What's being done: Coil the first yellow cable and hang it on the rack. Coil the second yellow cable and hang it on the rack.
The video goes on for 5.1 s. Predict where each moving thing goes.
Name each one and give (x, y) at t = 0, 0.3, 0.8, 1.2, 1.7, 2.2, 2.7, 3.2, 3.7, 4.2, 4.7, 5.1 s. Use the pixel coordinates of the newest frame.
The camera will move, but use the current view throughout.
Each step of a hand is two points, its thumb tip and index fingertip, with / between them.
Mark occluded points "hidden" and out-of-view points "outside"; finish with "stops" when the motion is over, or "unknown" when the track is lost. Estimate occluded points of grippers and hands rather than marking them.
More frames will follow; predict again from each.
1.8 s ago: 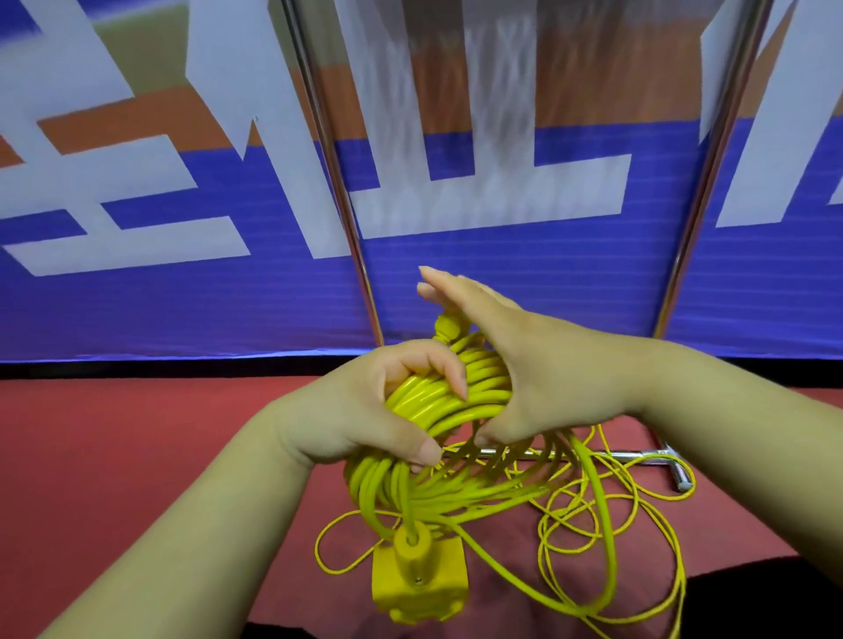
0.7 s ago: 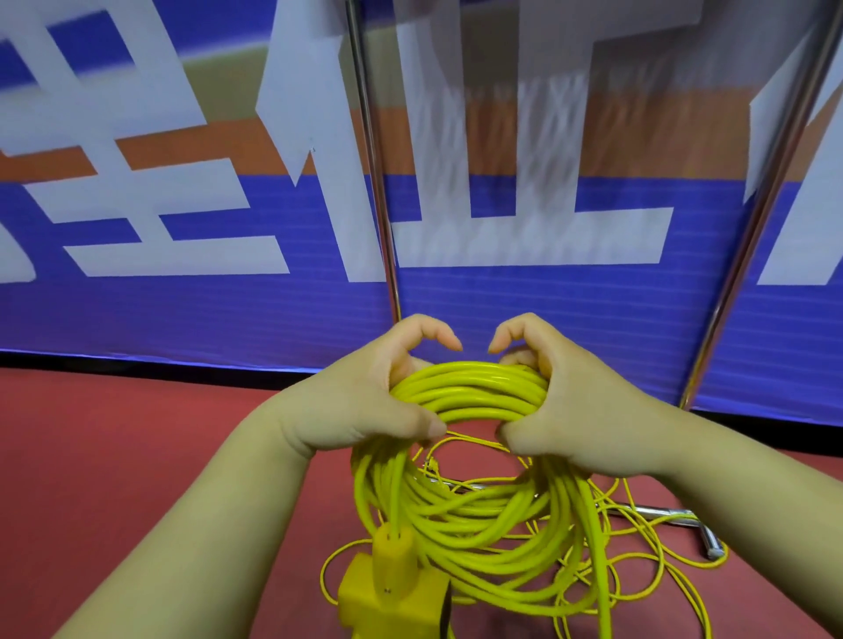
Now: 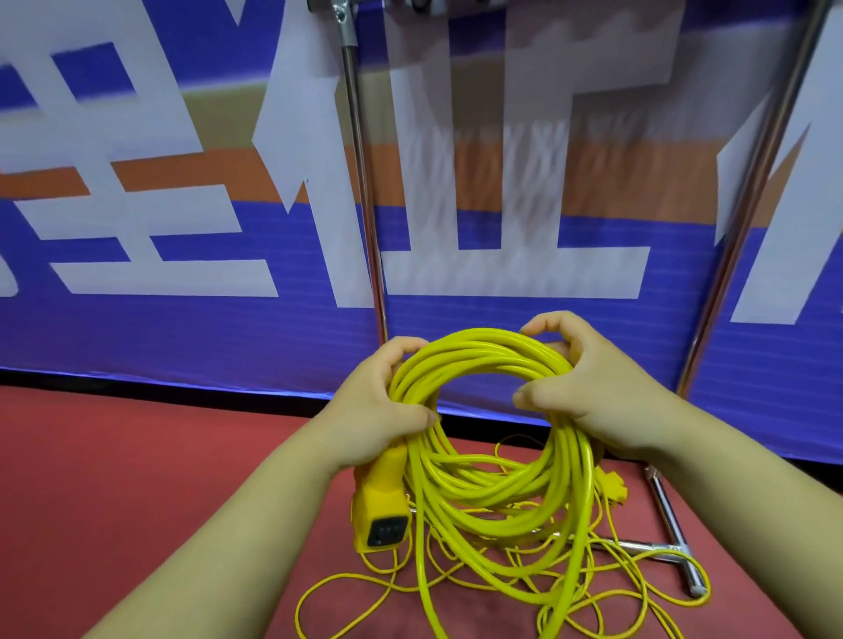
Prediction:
yellow extension cable: (481, 474) (480, 445) (432, 178) (405, 57) (413, 81) (427, 84) (423, 48) (435, 79) (440, 82) (438, 84) (436, 80) (431, 65)
left hand: (431, 421)/(438, 353) (434, 367)/(438, 269) (382, 39)/outside outside outside outside outside outside outside outside outside (407, 42)/outside
right hand: (515, 398)/(519, 339) (521, 355)/(520, 279) (475, 17)/outside outside outside outside outside outside outside outside outside (479, 49)/outside

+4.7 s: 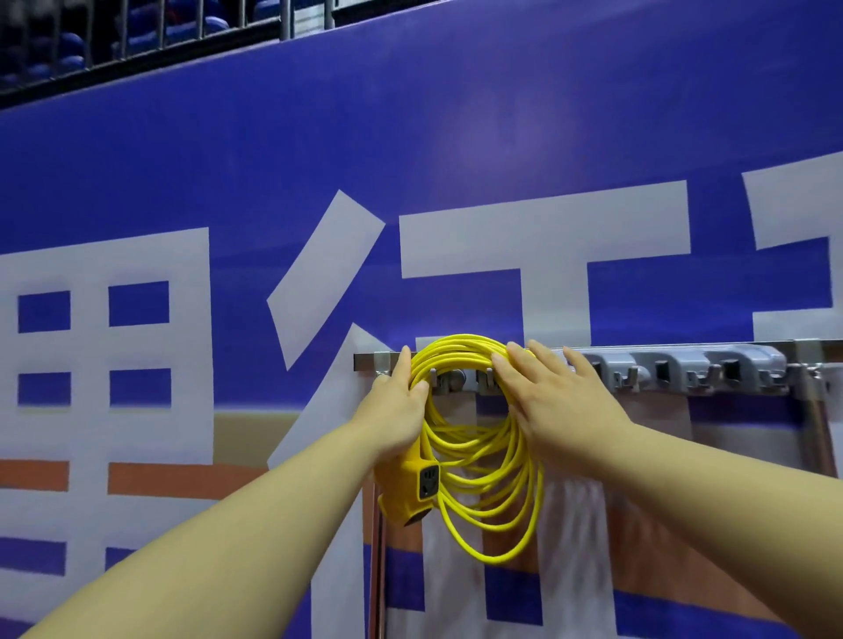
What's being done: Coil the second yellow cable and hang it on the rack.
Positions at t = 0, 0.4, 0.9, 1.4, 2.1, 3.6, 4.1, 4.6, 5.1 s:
left hand: (420, 374)/(403, 342) (455, 458)/(438, 390) outside outside outside outside outside outside outside
right hand: (509, 395)/(496, 350) (532, 479)/(528, 408) outside outside outside outside outside outside outside

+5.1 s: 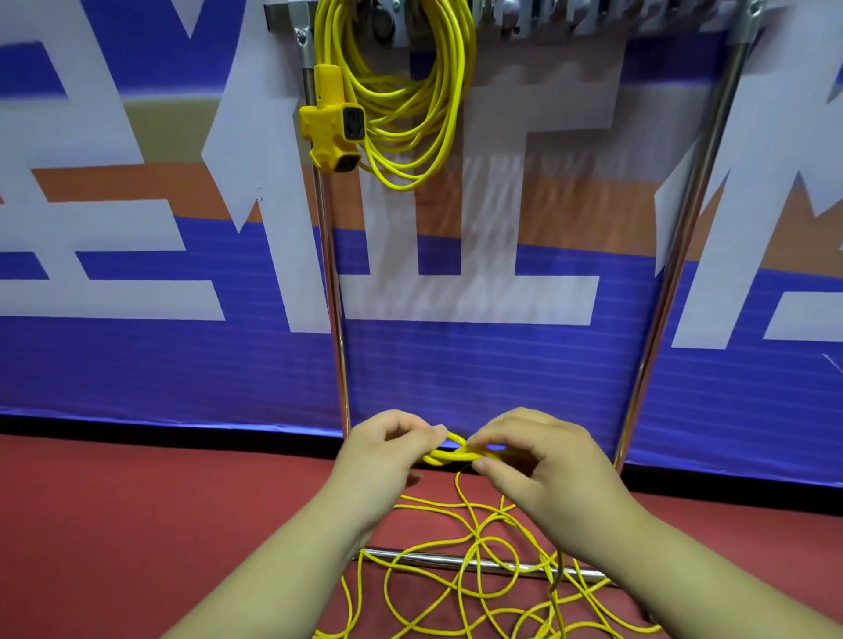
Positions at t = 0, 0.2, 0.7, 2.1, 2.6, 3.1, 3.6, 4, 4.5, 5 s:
yellow extension cable: (479, 547) (479, 547) (478, 546) (480, 553) (482, 550) (493, 535) (507, 542) (487, 545) stops
left hand: (446, 426)/(440, 438) (436, 421)/(437, 424) (433, 410)/(443, 410) (429, 421)/(450, 407) (437, 423)/(443, 402) (436, 428)/(441, 394) (492, 456)/(454, 360) (489, 445)/(444, 361) (452, 418)/(445, 365) (450, 423)/(464, 414)
right hand: (477, 464)/(467, 445) (468, 468)/(453, 441) (473, 455)/(461, 444) (479, 437)/(451, 402) (466, 447)/(459, 433) (467, 444)/(476, 429) (488, 414)/(496, 417) (486, 423)/(483, 418) (490, 421)/(489, 413) (497, 443)/(470, 427)

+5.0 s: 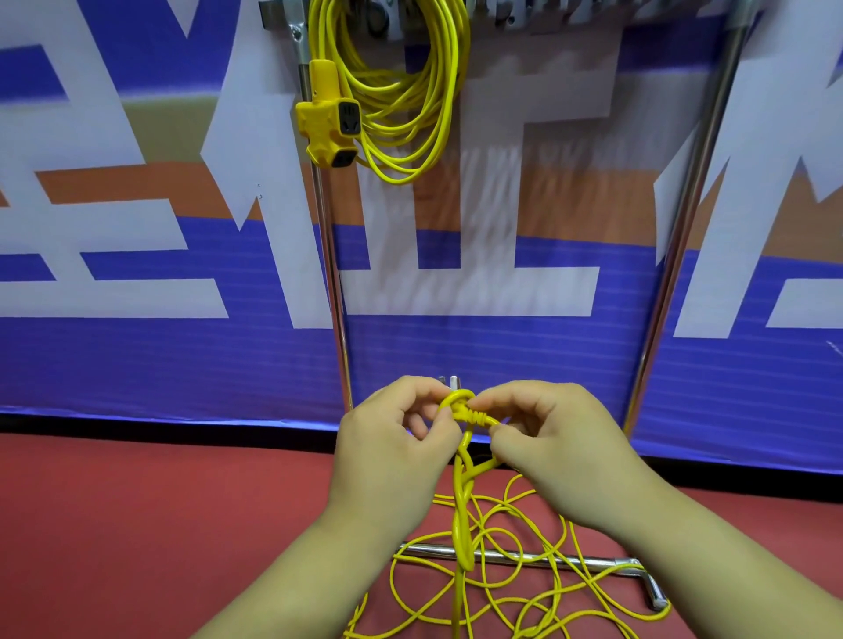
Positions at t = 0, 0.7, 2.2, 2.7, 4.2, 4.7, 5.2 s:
left hand: (447, 413)/(460, 404) (436, 406)/(446, 397) (419, 400)/(428, 407) (425, 442)/(420, 391) (394, 410)/(413, 398) (394, 424)/(411, 398) (414, 442)/(423, 391)
right hand: (494, 432)/(467, 416) (499, 437)/(493, 424) (477, 418)/(481, 405) (468, 448)/(463, 423) (494, 401)/(478, 410) (510, 384)/(487, 387) (506, 381)/(482, 383)

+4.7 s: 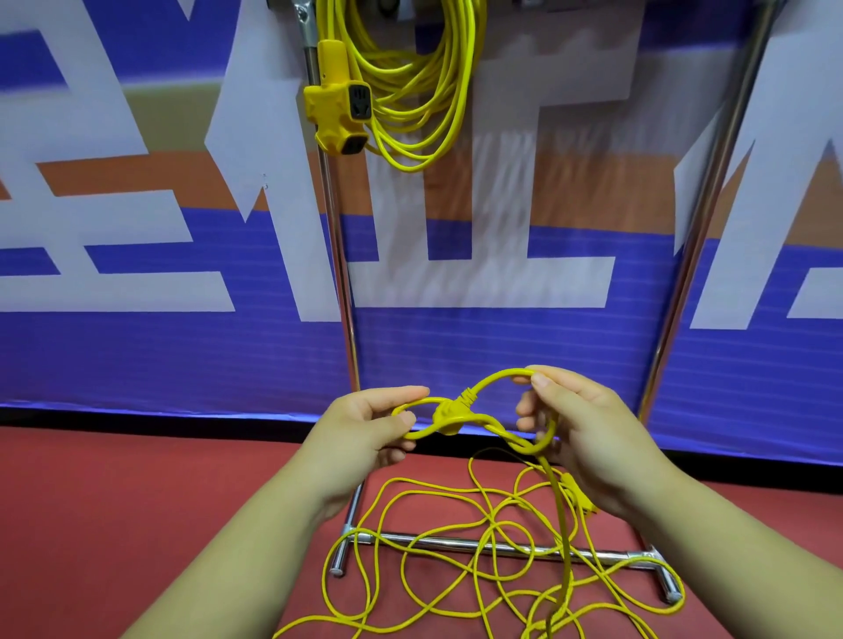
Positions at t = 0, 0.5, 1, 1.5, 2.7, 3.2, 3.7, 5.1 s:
yellow extension cable: (498, 524) (497, 524) (501, 521) (498, 528) (504, 532) (503, 537) (498, 537) (503, 544)
left hand: (410, 419)/(427, 393) (432, 438)/(441, 386) (441, 458)/(451, 415) (404, 397)/(405, 372) (419, 412)/(429, 437) (396, 444)/(395, 451) (391, 397)/(405, 403) (408, 412)/(432, 432)
right hand: (531, 378)/(508, 382) (528, 375)/(502, 377) (545, 357)/(524, 355) (493, 446)/(494, 431) (526, 405)/(529, 426) (504, 429)/(505, 433) (508, 417)/(496, 440) (512, 411)/(513, 411)

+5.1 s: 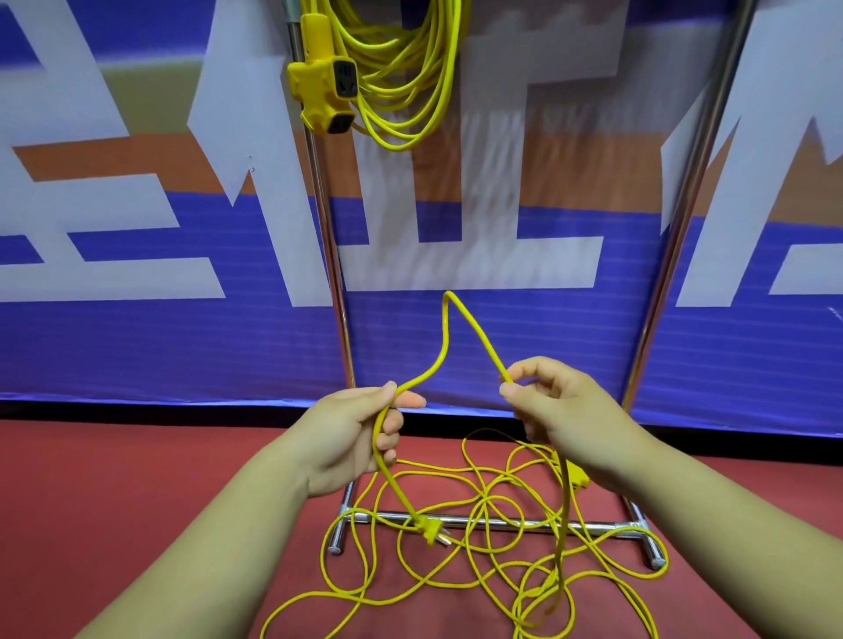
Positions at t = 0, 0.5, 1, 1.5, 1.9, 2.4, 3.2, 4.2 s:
yellow extension cable: (493, 511) (496, 510) (487, 520) (455, 538) (458, 522) (474, 522) (478, 528) (489, 530)
left hand: (400, 389)/(423, 409) (362, 388)/(357, 411) (351, 335)/(367, 341) (341, 319)/(360, 324) (415, 376)/(426, 393) (342, 357)/(361, 357) (421, 404)/(408, 422) (422, 424)/(423, 417)
right hand: (501, 385)/(502, 385) (540, 363)/(527, 386) (483, 408)/(471, 425) (413, 478)/(426, 497) (423, 430)/(422, 451) (519, 380)/(518, 379) (487, 448)/(465, 425) (476, 403)/(468, 418)

